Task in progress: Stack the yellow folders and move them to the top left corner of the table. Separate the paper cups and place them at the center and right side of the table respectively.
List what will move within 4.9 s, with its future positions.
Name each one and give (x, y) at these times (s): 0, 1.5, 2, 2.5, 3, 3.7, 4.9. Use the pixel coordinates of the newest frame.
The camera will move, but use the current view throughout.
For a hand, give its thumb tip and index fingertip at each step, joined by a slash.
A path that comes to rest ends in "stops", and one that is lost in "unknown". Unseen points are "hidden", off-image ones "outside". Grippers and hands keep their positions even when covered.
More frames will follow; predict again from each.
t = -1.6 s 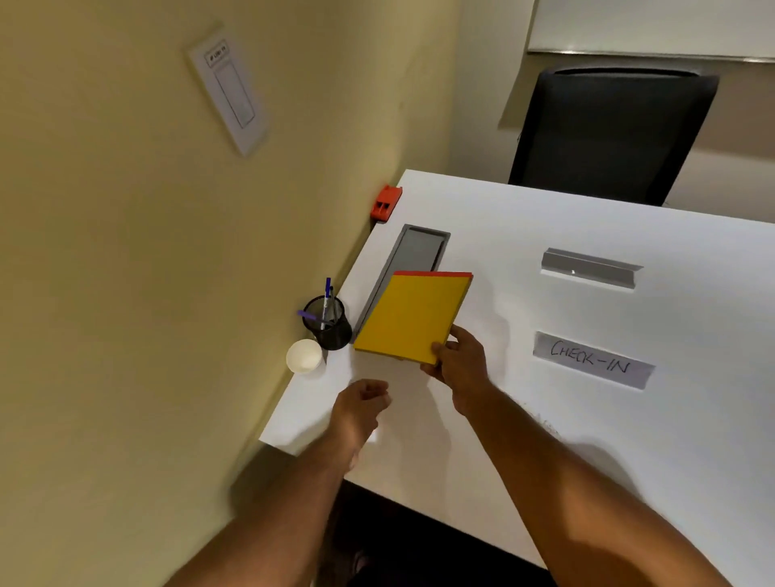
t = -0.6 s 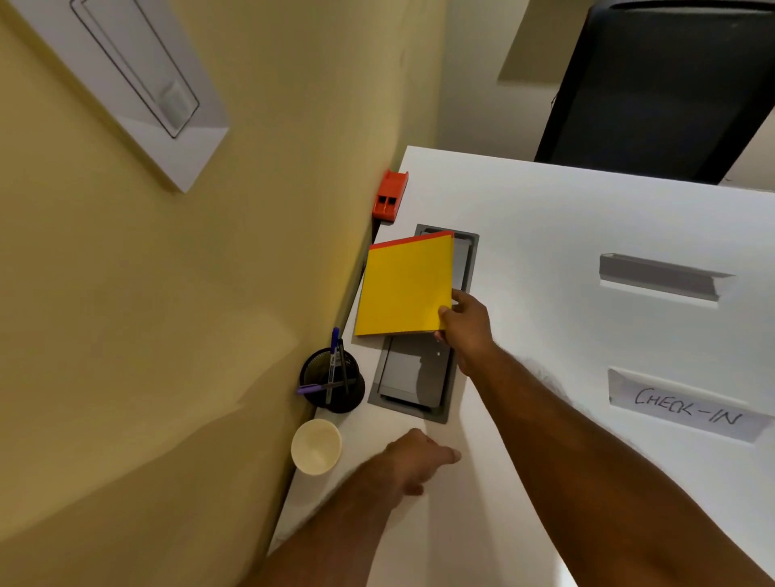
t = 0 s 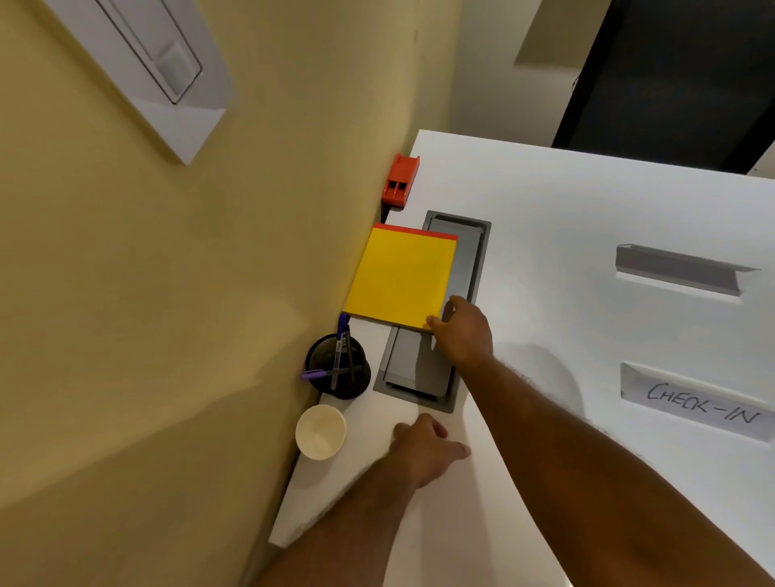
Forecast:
white paper cup: (321, 432) (347, 460) (415, 557) outside outside outside (689, 460)
white paper cup: (322, 434) (347, 463) (408, 567) outside outside outside outside
left hand: (466, 447)/(440, 429) (356, 498)/(326, 461) outside/(393, 563) outside outside outside outside
right hand: (431, 319)/(444, 309) (362, 453)/(366, 456) (445, 572)/(455, 575) outside outside outside outside/(759, 513)

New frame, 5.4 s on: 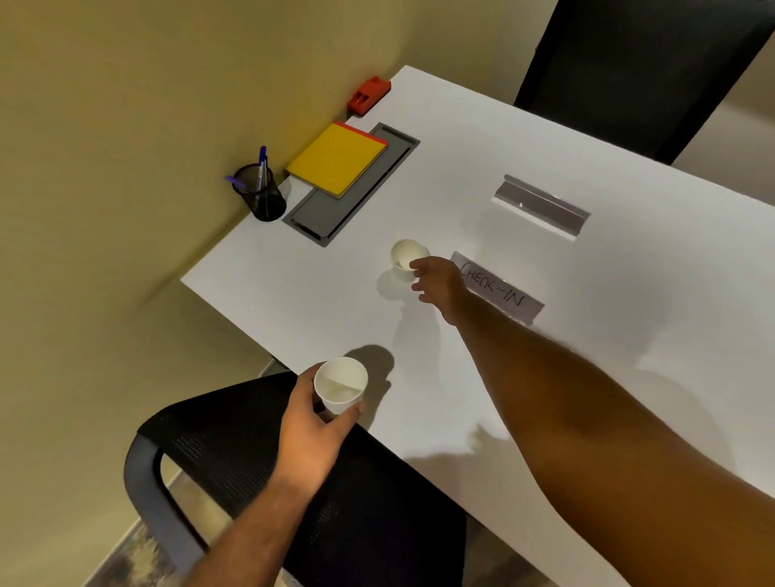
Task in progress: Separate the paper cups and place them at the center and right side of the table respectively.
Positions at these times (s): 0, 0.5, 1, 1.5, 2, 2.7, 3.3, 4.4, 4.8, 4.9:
white paper cup: (340, 385) (345, 384) (355, 451) outside outside outside outside (755, 223) (671, 206) (658, 204)
left hand: (362, 407)/(334, 367) (368, 404)/(338, 362) (384, 484)/(353, 430) outside outside outside outside (751, 268)/(743, 263) (700, 252)/(691, 251) (696, 247)/(688, 246)
right hand: (426, 277)/(414, 272) (414, 328)/(407, 317) (366, 470)/(380, 424) outside outside outside outside (765, 248)/(748, 205) (684, 221)/(662, 195) (673, 221)/(650, 195)

